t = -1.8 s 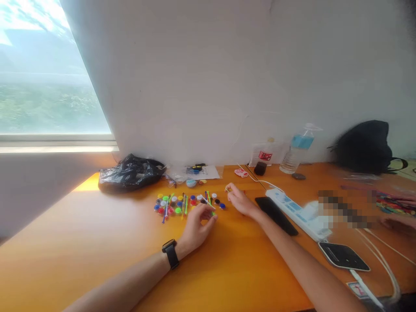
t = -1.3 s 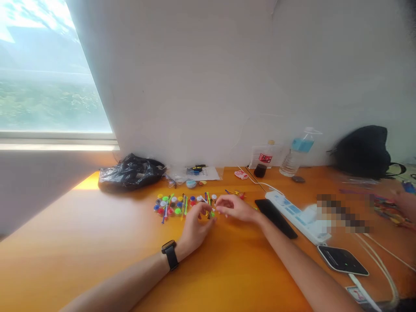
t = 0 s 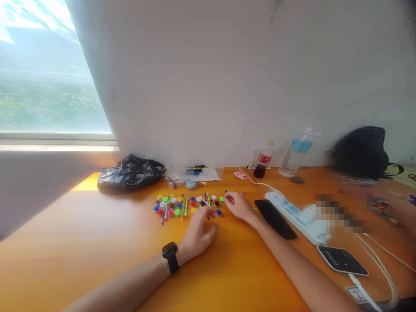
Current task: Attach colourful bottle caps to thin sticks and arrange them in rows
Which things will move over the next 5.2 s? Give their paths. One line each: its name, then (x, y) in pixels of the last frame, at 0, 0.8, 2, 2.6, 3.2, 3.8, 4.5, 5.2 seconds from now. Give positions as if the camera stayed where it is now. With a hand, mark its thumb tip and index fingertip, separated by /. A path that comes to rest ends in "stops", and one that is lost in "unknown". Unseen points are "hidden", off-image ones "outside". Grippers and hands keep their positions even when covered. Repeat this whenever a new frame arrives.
yellow stick: hidden hidden hidden (222, 209) (214, 218) (216, 216) (218, 222) (215, 221)
left hand: (212, 225)/(216, 216) (213, 229)/(219, 222) (215, 231)/(221, 227) (212, 216)/(214, 206) (211, 218)/(212, 214) (214, 218)/(215, 215) (217, 221)/(218, 220) (216, 222)/(215, 222)
right hand: (224, 199)/(223, 202) (236, 197)/(234, 197) (237, 194)/(232, 193) (220, 199)/(219, 199) (213, 215)/(212, 212) (217, 216)/(214, 212) (217, 219)/(215, 216) (215, 221)/(212, 218)

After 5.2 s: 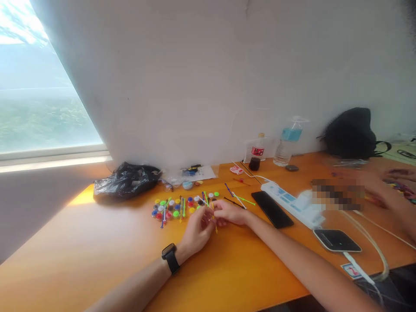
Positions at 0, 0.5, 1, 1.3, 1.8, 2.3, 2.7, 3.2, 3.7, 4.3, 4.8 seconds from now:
yellow stick: (214, 218) (215, 218) (215, 218) (214, 219) (216, 218) (224, 219) (218, 217) (223, 214) hidden hidden (238, 201)
left hand: (215, 219)/(214, 219) (215, 219)/(215, 221) (217, 219)/(215, 221) (217, 220)/(216, 222) (217, 220)/(216, 223) (213, 220)/(211, 222) (215, 219)/(214, 219) (213, 223)/(215, 220) (219, 229)/(219, 230) (230, 248)/(237, 232) (233, 254)/(237, 231)
right hand: (214, 218)/(212, 215) (215, 219)/(211, 217) (213, 218)/(211, 217) (212, 218)/(210, 217) (208, 217)/(208, 218) (205, 217)/(207, 217) (213, 219)/(210, 217) (216, 211)/(213, 210) (229, 188)/(229, 186) (230, 191)/(228, 190) (245, 182)/(238, 179)

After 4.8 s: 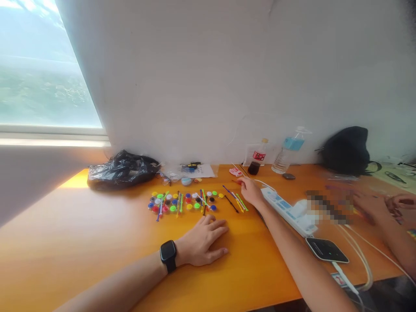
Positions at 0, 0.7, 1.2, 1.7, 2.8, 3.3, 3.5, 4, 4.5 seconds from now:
black stick: (231, 204) (231, 204) (231, 204) (231, 204) (231, 204) (211, 207) (204, 209) hidden hidden
red stick: hidden hidden (230, 189) (216, 204) (232, 195) (229, 195) (229, 195) hidden hidden
red bottle cap: hidden hidden (223, 189) (208, 208) (212, 221) (212, 211) (212, 208) (225, 206) (225, 207)
left hand: (227, 254)/(232, 232) (227, 252)/(232, 234) (211, 217)/(217, 206) (211, 211)/(212, 208) (218, 222)/(219, 221) (212, 217)/(209, 219) (213, 216)/(211, 211) (213, 222)/(217, 214) (214, 228)/(219, 223)
right hand: (243, 185)/(235, 181) (239, 189)/(233, 187) (226, 188)/(226, 188) (211, 207)/(209, 207) (228, 190)/(228, 194) (211, 218)/(209, 216) (211, 214)/(209, 209) (221, 195)/(222, 195) (218, 201)/(221, 200)

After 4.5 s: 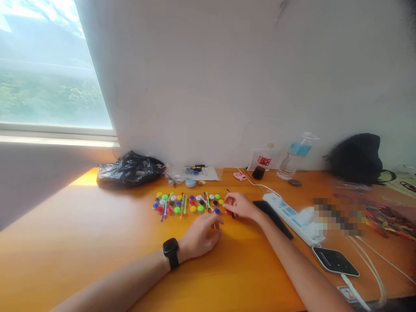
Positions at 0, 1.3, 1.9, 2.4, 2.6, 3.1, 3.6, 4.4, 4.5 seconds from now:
left hand: (216, 232)/(222, 227) (220, 241)/(224, 243) (220, 243)/(224, 244) (220, 242)/(225, 244) (220, 242)/(224, 244) (218, 247)/(213, 250) (147, 191)/(147, 193) (159, 200)/(159, 200) (159, 201)/(160, 201)
right hand: (222, 205)/(224, 204) (226, 191)/(221, 188) (228, 199)/(223, 191) (227, 198)/(223, 192) (229, 197)/(223, 190) (230, 196)/(223, 189) (230, 192)/(226, 189) (229, 189)/(227, 194) (229, 189)/(227, 193)

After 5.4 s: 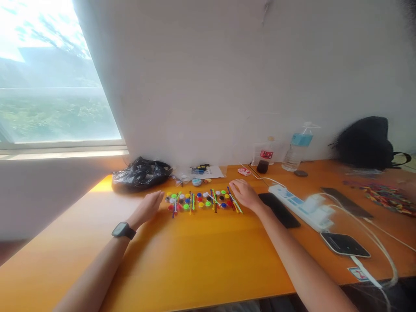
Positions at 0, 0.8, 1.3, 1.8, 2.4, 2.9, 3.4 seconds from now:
blue bottle cap: hidden hidden (166, 205) (183, 219) (195, 215) stops
left hand: (164, 194)/(158, 204) (172, 214)/(168, 219) (174, 207)/(167, 213) (192, 224)/(190, 227) (202, 223)/(201, 217) (199, 218)/(201, 214) (198, 216)/(201, 215)
right hand: (231, 184)/(229, 188) (228, 190)/(229, 195) (225, 188)/(226, 194) (194, 215)/(192, 214) (198, 208)/(199, 210) (200, 214)/(199, 213) (203, 217)/(200, 218)

